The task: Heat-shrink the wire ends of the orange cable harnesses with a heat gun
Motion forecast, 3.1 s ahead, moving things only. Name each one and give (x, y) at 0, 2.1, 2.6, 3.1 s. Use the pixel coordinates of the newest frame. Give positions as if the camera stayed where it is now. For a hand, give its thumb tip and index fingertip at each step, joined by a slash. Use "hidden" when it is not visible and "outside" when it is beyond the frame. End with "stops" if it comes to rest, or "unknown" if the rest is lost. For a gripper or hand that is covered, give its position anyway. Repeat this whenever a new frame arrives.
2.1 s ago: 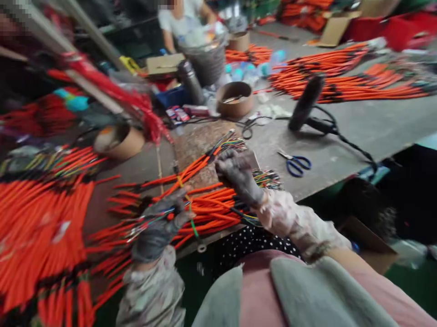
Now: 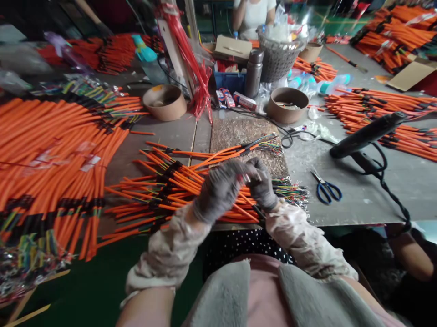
orange cable harness: (222, 202) (233, 194) (252, 193) (280, 191)
left hand: (246, 177)/(252, 176) (279, 185)/(283, 183) unknown

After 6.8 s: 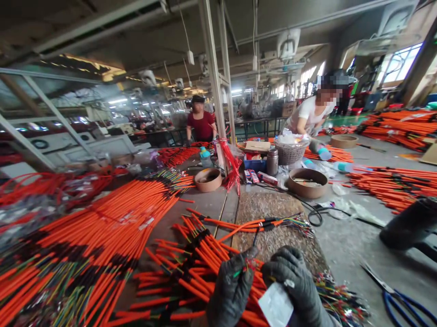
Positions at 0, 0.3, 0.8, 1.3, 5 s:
small silver glue tube: (276, 303) (277, 307) (292, 307) hidden (273, 235)
orange cable harness: (250, 291) (254, 297) (256, 301) (256, 304) (250, 279)
left hand: (248, 269)/(253, 253) (251, 267)/(256, 256) (249, 266)/(251, 256) (249, 270)/(250, 260) (268, 245)/(273, 250)
right hand: (268, 267)/(262, 273) (270, 273)/(262, 274) (274, 277)/(263, 270) unknown

